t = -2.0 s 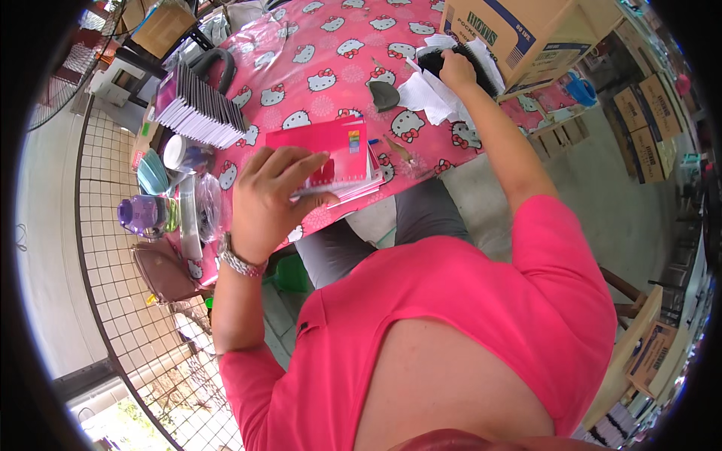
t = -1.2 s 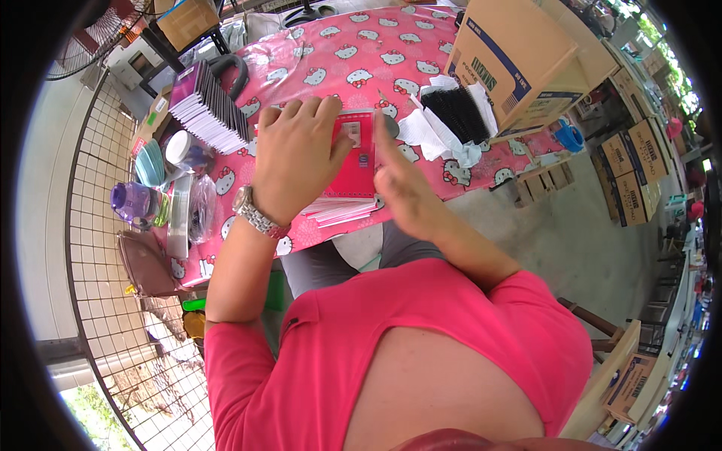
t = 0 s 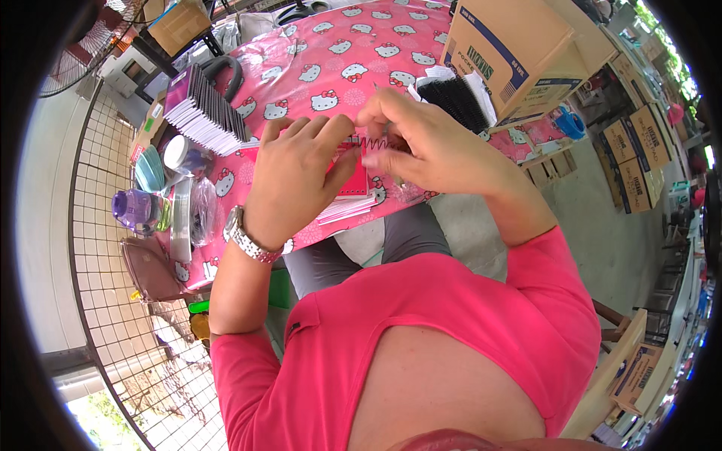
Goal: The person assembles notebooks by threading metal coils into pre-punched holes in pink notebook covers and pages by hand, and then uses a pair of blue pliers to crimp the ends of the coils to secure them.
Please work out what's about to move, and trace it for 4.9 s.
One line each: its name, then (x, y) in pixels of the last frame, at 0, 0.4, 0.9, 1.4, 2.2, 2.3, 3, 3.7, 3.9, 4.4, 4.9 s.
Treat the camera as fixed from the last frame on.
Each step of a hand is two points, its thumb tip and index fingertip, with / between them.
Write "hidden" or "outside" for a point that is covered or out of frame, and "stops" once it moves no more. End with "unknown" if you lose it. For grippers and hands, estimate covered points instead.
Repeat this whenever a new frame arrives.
blue-handled pliers: (377, 162) (377, 162) hidden hidden hidden hidden (416, 108) (319, 190) (368, 117) (400, 176) (400, 176)
dark gray rubber pad: hidden (379, 122) (379, 98) (340, 107) (378, 86) (378, 87) (399, 123) stops
pink notebook: (338, 147) (334, 145) (329, 151) (314, 159) (317, 136) (323, 128) (298, 127) (287, 113) (229, 127) (241, 220) (241, 220)
pink notebook: (350, 184) (350, 184) (350, 184) (350, 184) (350, 184) (350, 184) (350, 184) (350, 184) (350, 184) (350, 184) (321, 171)
black spiral coil: (377, 143) (393, 140) (410, 136) (375, 131) (316, 108) (324, 98) (302, 102) (295, 88) (215, 113) hidden hidden
left hand: (349, 153)/(345, 132) (346, 145)/(327, 128) (340, 142)/(312, 128) (311, 147)/(286, 128) (283, 131)/(275, 120) (280, 129)/(273, 119) (275, 135)/(271, 130) (269, 142)/(263, 120) (216, 158)/(207, 150) (235, 194)/(221, 188) (331, 197)/(338, 178)
right hand: (368, 143)/(366, 120) (382, 136)/(379, 123) (390, 86)/(351, 97) (335, 111)/(321, 116) (366, 101)/(374, 93) (378, 109)/(387, 100) (411, 112)/(403, 100) (333, 184)/(311, 165) (371, 134)/(365, 98) (434, 114)/(440, 107) (456, 88)/(456, 86)

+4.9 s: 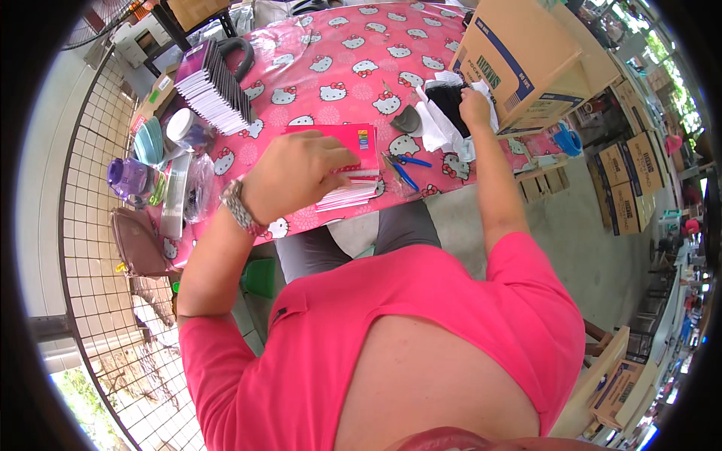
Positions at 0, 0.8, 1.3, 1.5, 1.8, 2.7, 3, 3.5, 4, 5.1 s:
dark gray rubber pad: (406, 120) hidden hidden hidden (410, 122) (415, 94) (419, 97) (386, 103) (398, 83) (387, 151)
pink notebook: (336, 149) (322, 120) (332, 118) (319, 123) (343, 125) (338, 135) (339, 135) (339, 130) (330, 128) (333, 129)
black spiral coil: hidden (392, 115) (387, 127) (384, 143) (438, 163) (424, 134) (436, 150) (421, 133) (397, 114) (365, 105)
left hand: (342, 176)/(351, 159) (351, 123)/(345, 113) (363, 133)/(366, 117) (356, 140)/(355, 125) (364, 134)/(356, 115) (368, 133)/(346, 111) (368, 132)/(345, 113) (369, 128)/(347, 108) (347, 119)/(319, 102) (357, 117)/(348, 104)
right hand: (464, 94)/(465, 93) (393, 122)/(384, 104) (393, 129)/(386, 96) (380, 111)/(367, 91) (402, 126)/(407, 113) (448, 87)/(388, 96) (444, 84)/(385, 101) (419, 95)/(381, 98) (437, 74)/(374, 77) (369, 110)/(371, 102)

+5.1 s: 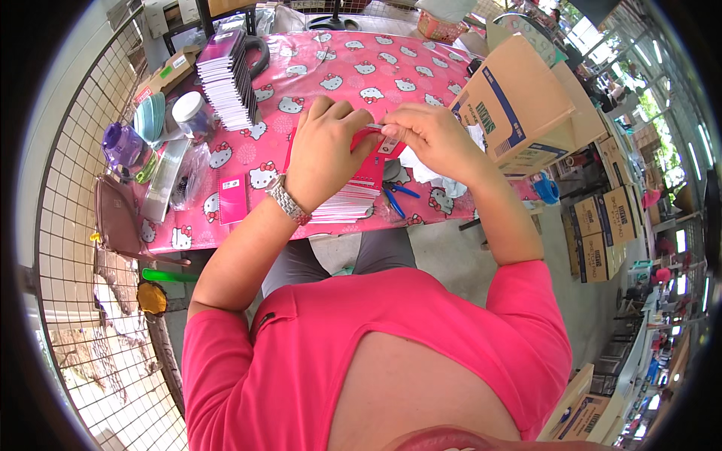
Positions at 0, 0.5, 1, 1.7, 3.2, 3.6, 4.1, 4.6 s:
blue-handled pliers: (395, 195) (395, 195) (395, 195) (395, 195) (429, 180) (359, 139) (345, 132) (349, 148)
dark gray rubber pad: (394, 171) (394, 171) (402, 144) (414, 99) hidden hidden hidden hidden
pink notebook: (361, 141) (367, 145) (376, 146) (361, 140) (362, 117) (358, 113) (357, 109) (361, 97)
black spiral coil: (381, 127) (382, 128) (434, 151) (409, 134) (368, 94) (366, 88) (360, 90) (364, 81)
left hand: (371, 137)/(366, 123) (374, 136)/(366, 125) (365, 140)/(357, 123) (345, 131)/(336, 110) (342, 103)/(330, 96) (333, 108)/(325, 101) (321, 115)/(325, 99) (322, 114)/(320, 102)
right hand: (385, 133)/(386, 126) (389, 131)/(389, 127) (372, 170)/(379, 158) (423, 116)/(380, 98) (423, 185)/(433, 170) (354, 166)/(370, 117) (345, 161)/(360, 113) (348, 166)/(347, 136)

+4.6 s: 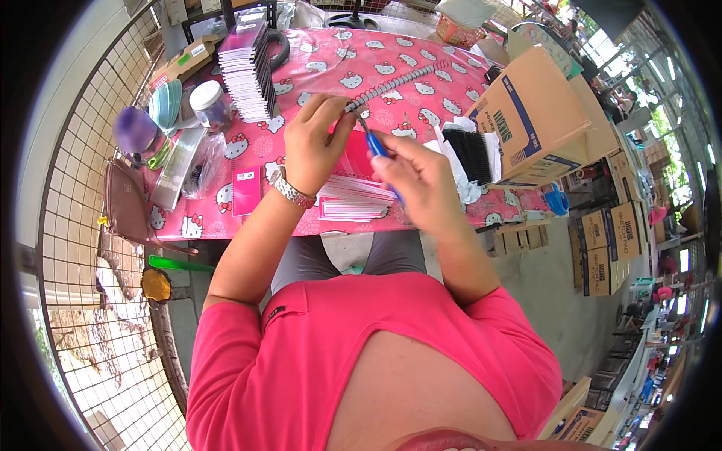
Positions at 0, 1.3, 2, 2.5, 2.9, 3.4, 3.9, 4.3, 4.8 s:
blue-handled pliers: (377, 149) (413, 206) stops
dark gray rubber pad: hidden (413, 155) (413, 155) (413, 155) (413, 155) (413, 155) (413, 155) (407, 137) (470, 138)
pink notebook: (389, 99) hidden (301, 163) stops
pink notebook: (353, 159) (353, 159) (366, 156) (374, 130) (374, 130) (368, 138) (361, 144) (364, 145) (376, 152)
black spiral coil: (395, 83) hidden hidden hidden hidden (276, 166) stops
black spiral coil: hidden hidden hidden (481, 136) (431, 134) (437, 153) (439, 153) (448, 173) (451, 173)
left hand: (349, 113)/(348, 101) (333, 146)/(336, 121) (365, 178)/(382, 168) (398, 134)/(399, 125) (404, 137)/(402, 129) (399, 143)/(401, 134) (405, 152)/(403, 143) (400, 163)/(401, 148) (391, 154)/(379, 133)
right hand: (374, 167)/(373, 137) (463, 149)/(464, 145) (468, 136)/(468, 129) (479, 122)/(470, 116) (434, 142)/(429, 122) (427, 157)/(427, 138) (415, 119)/(417, 116) (394, 135)/(405, 125) (464, 146)/(420, 103)

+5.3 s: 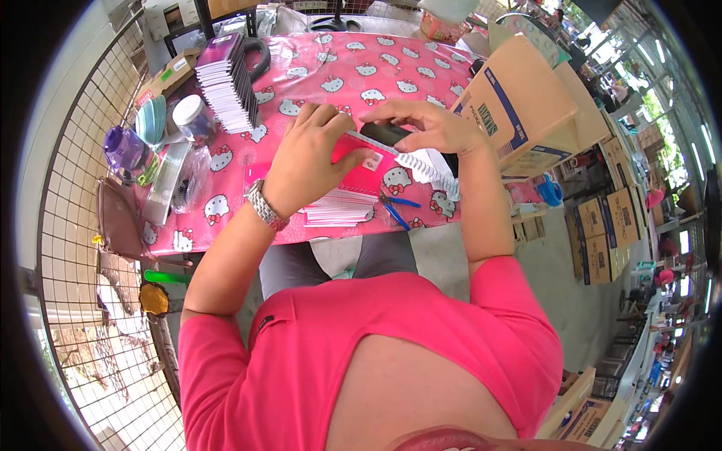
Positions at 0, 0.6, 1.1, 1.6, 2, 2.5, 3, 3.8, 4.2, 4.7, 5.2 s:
blue-handled pliers: (395, 207) (395, 207) (395, 207) (394, 212) (416, 158) (360, 162) (403, 188) (405, 200) stops
dark gray rubber pad: (386, 133) (368, 120) (360, 102) (396, 160) (396, 160) (396, 160) (396, 160) (396, 160) (396, 160) (396, 160) (402, 151)
pink notebook: (353, 154) (348, 151) (343, 145) (341, 121) (352, 125) (360, 118) (252, 150) (274, 174) stops
pink notebook: (359, 183) (359, 183) (359, 183) (359, 183) (359, 183) (359, 183) (359, 183) (344, 165) (350, 137) (348, 146) (362, 146)
black spiral coil: (417, 165) (393, 147) (370, 134) (347, 100) (363, 105) (365, 106) (234, 143) (251, 175) stops
black spiral coil: hidden hidden hidden hidden hidden hidden hidden hidden (398, 139) (414, 168) (427, 171)
left hand: (361, 153)/(349, 131) (343, 141)/(331, 119) (335, 133)/(327, 114) (315, 113)/(312, 119) (329, 122)/(322, 118) (333, 138)/(333, 119) (235, 162)/(233, 160) (344, 199)/(354, 188) (360, 151)/(370, 137) (372, 161)/(378, 143) (378, 171)/(379, 158)
right hand: (415, 149)/(372, 114) (406, 127)/(361, 100) (394, 118)/(345, 90) (377, 185)/(387, 162) (401, 169)/(422, 140) (353, 171)/(360, 140) (394, 194)/(400, 179) (469, 128)/(467, 121) (409, 148)/(404, 131) (408, 169)/(399, 143) (385, 150)/(396, 146)

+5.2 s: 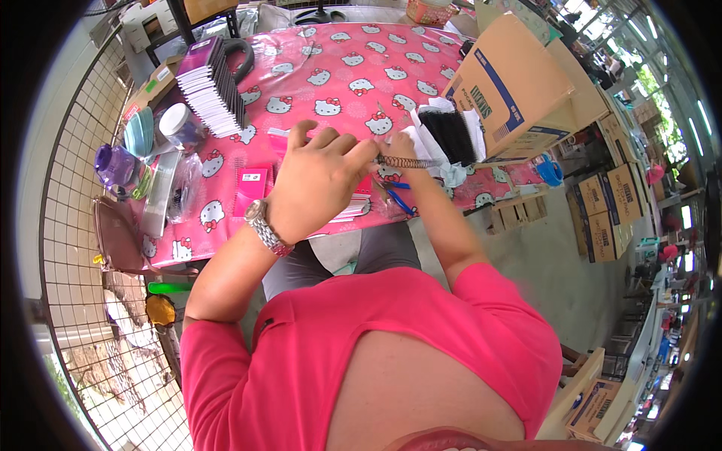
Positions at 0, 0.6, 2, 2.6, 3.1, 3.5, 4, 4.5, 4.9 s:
blue-handled pliers: (396, 193) (396, 193) (396, 193) (394, 195) (311, 167) (306, 167) (390, 188) (390, 196) (390, 196)
dark gray rubber pad: (381, 143) (387, 128) (335, 121) hidden hidden hidden (379, 154) stops
pink notebook: (327, 152) (330, 158) (316, 160) (311, 145) (317, 134) (319, 113) (244, 190) (265, 188) (265, 188)
black spiral coil: (406, 162) (404, 170) (354, 145) (324, 118) (327, 116) (327, 96) (230, 196) (232, 193) (235, 188)
left hand: (356, 169)/(354, 156) (350, 166)/(334, 144) (313, 149)/(298, 129) (291, 119)/(290, 121) (293, 129)/(290, 131) (288, 137)/(283, 125) (238, 148)/(236, 148) (294, 148)/(292, 130) (328, 203)/(337, 186)
right hand: (368, 142)/(379, 136) (415, 147)/(364, 123) (356, 131)/(322, 109) (390, 202)/(400, 182) (322, 185)/(328, 140) (315, 182)/(311, 155) (387, 193)/(391, 174) (432, 132)/(438, 129) (446, 107)/(447, 100)

